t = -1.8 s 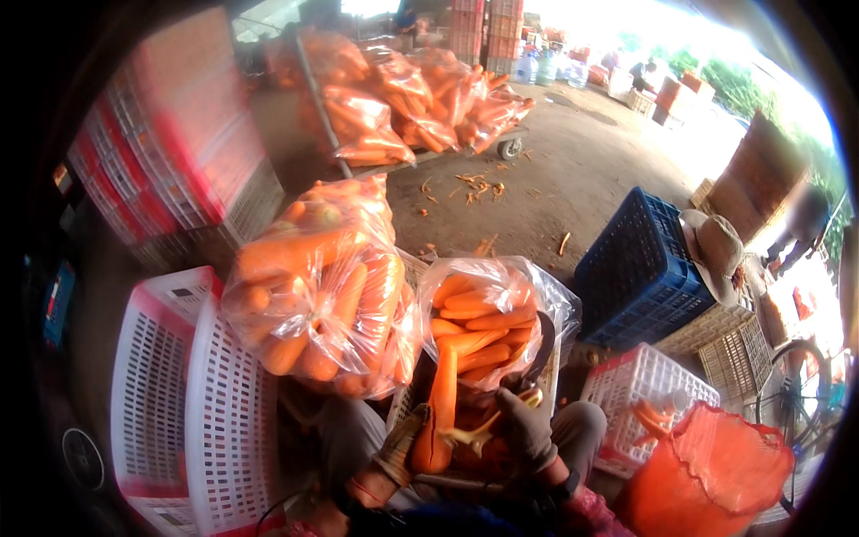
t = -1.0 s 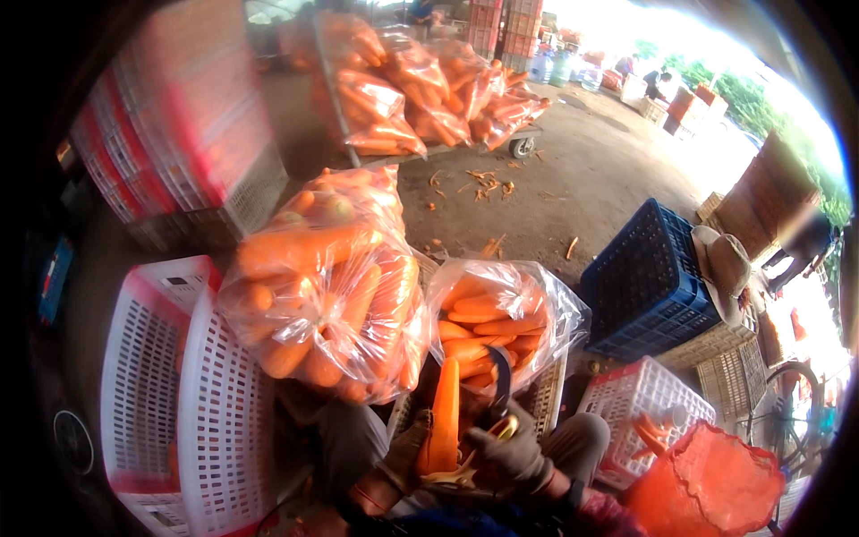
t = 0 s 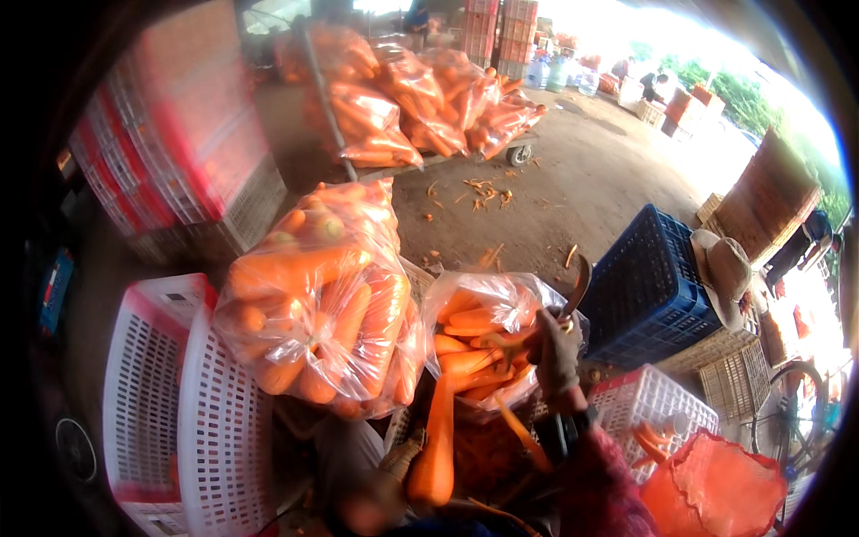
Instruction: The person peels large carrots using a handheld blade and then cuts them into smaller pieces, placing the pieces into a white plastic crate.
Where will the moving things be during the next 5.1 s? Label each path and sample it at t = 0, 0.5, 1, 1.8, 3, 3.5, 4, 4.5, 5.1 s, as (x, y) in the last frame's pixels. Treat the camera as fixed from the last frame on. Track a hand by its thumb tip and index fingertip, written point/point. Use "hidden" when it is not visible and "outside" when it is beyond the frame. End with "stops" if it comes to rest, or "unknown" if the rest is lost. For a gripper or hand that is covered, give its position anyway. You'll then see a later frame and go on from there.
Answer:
large carrot: hidden hidden hidden (441, 424) (452, 459) (449, 456) (450, 447) (452, 437) (431, 490)
peeler with curved knife blade: (544, 326) (548, 327) (554, 324) (501, 417) (547, 335) (537, 352) (514, 400) (520, 438) (558, 390)
right hand: (543, 314)/(543, 316) (552, 308)/(551, 317) (557, 307)/(553, 317) (483, 414)/(487, 396) (544, 322)/(538, 328) (535, 343)/(536, 343) (507, 386)/(509, 386) (505, 430)/(512, 414) (542, 382)/(551, 376)

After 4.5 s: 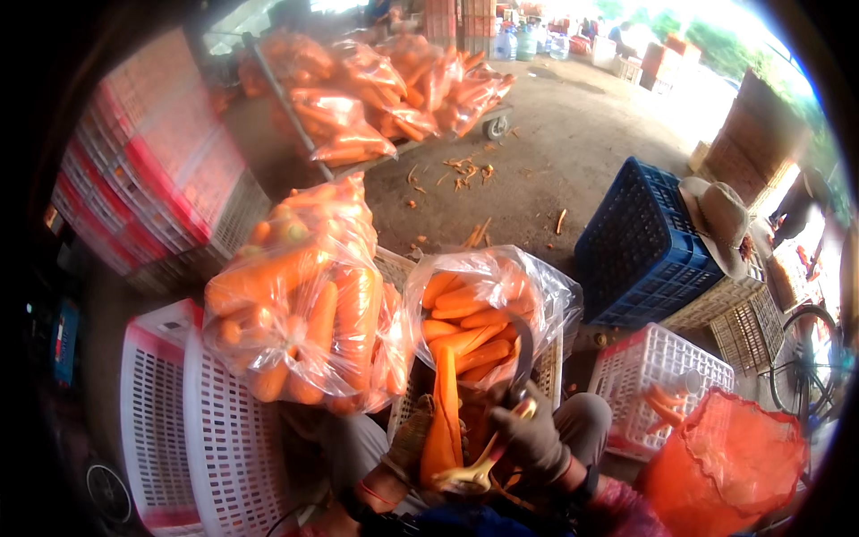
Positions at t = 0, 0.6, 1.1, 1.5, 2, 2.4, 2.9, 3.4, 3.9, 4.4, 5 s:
large carrot: (443, 423) (428, 478) (428, 476) (415, 460) (448, 496) (419, 466) (425, 483) (398, 479) (327, 468) (185, 526) (141, 513)
peeler with curved knife blade: (507, 419) (549, 363) (492, 430) (495, 432) (506, 427) (476, 454) (480, 450) (476, 444) (385, 414) (229, 487) (168, 436)
left hand: (428, 413)/(454, 410) (447, 492)/(450, 470) (441, 512)/(436, 483) (445, 490)/(435, 430) (433, 504)/(461, 458) (452, 476)/(443, 445) (451, 485)/(448, 478) (394, 448)/(428, 459) (357, 492)/(357, 463) outside (154, 520)/(133, 493)
right hand: (490, 412)/(498, 394) (530, 357)/(539, 350) (480, 438)/(481, 424) (485, 423)/(459, 409) (487, 430)/(477, 421) (482, 455)/(481, 443) (474, 451)/(474, 439) (458, 451)/(448, 428) (363, 429)/(351, 397) (229, 492)/(213, 480) (180, 444)/(178, 431)

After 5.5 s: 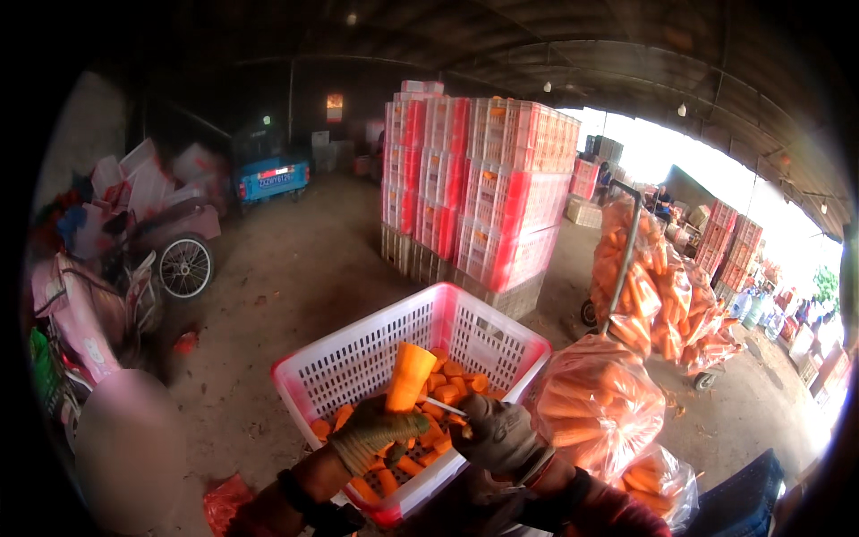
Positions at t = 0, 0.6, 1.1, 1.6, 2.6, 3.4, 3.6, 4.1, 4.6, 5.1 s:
large carrot: (407, 383) (361, 393) hidden hidden hidden hidden hidden hidden hidden hidden
peeler with curved knife blade: (459, 415) (560, 475) (619, 503) (647, 536) (656, 524) (645, 523) (681, 497) (678, 494) (677, 498) (673, 504)
large carrot: hidden hidden hidden (607, 500) (606, 518) (595, 527) outside outside (604, 534) (607, 533)
left hand: (424, 419)/(418, 424) (359, 397)/(357, 372) (569, 520)/(583, 497) (598, 516)/(612, 494) (596, 514)/(599, 519) (585, 522)/(589, 529) (573, 528)/(577, 532) (586, 528)/outside (602, 522)/outside (610, 517)/(613, 534)
right hand: (471, 419)/(478, 417) (447, 435)/(447, 421) (605, 507)/(611, 500) (650, 527)/(647, 530) (641, 521)/(650, 516) (632, 521)/(639, 513) (687, 487)/(682, 493) (684, 485)/(676, 493) (681, 491)/(678, 493) (674, 497)/(671, 499)

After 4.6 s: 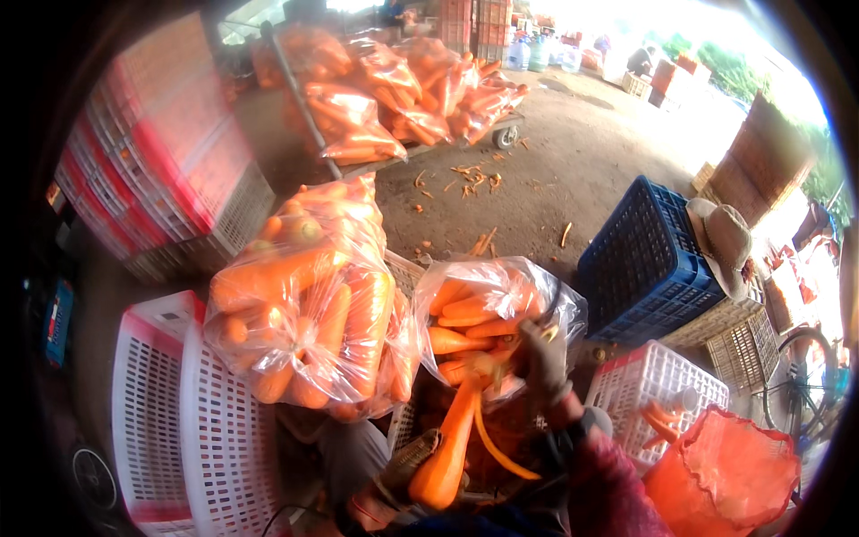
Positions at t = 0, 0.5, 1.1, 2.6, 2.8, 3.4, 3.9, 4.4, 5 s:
peeler with curved knife blade: (526, 338) (527, 347) (558, 315) (533, 331) (522, 362) (505, 401) (508, 398) (536, 360) (519, 362)
large carrot: (448, 446) (449, 447) (451, 449) (447, 444) (433, 428) (437, 420) (433, 421) (434, 435) (427, 476)
left hand: (427, 439)/(464, 446) (433, 428)/(463, 435) (436, 443)/(464, 450) (423, 431)/(459, 441) (402, 411)/(440, 418) (419, 406)/(447, 406) (412, 404)/(446, 408) (418, 419)/(455, 423) (409, 474)/(418, 456)
right hand: (524, 328)/(524, 329) (520, 340)/(521, 339) (558, 301)/(558, 305) (533, 312)/(531, 315) (522, 342)/(526, 337) (487, 398)/(492, 383) (490, 398)/(501, 379) (543, 343)/(535, 350) (535, 339)/(526, 352)

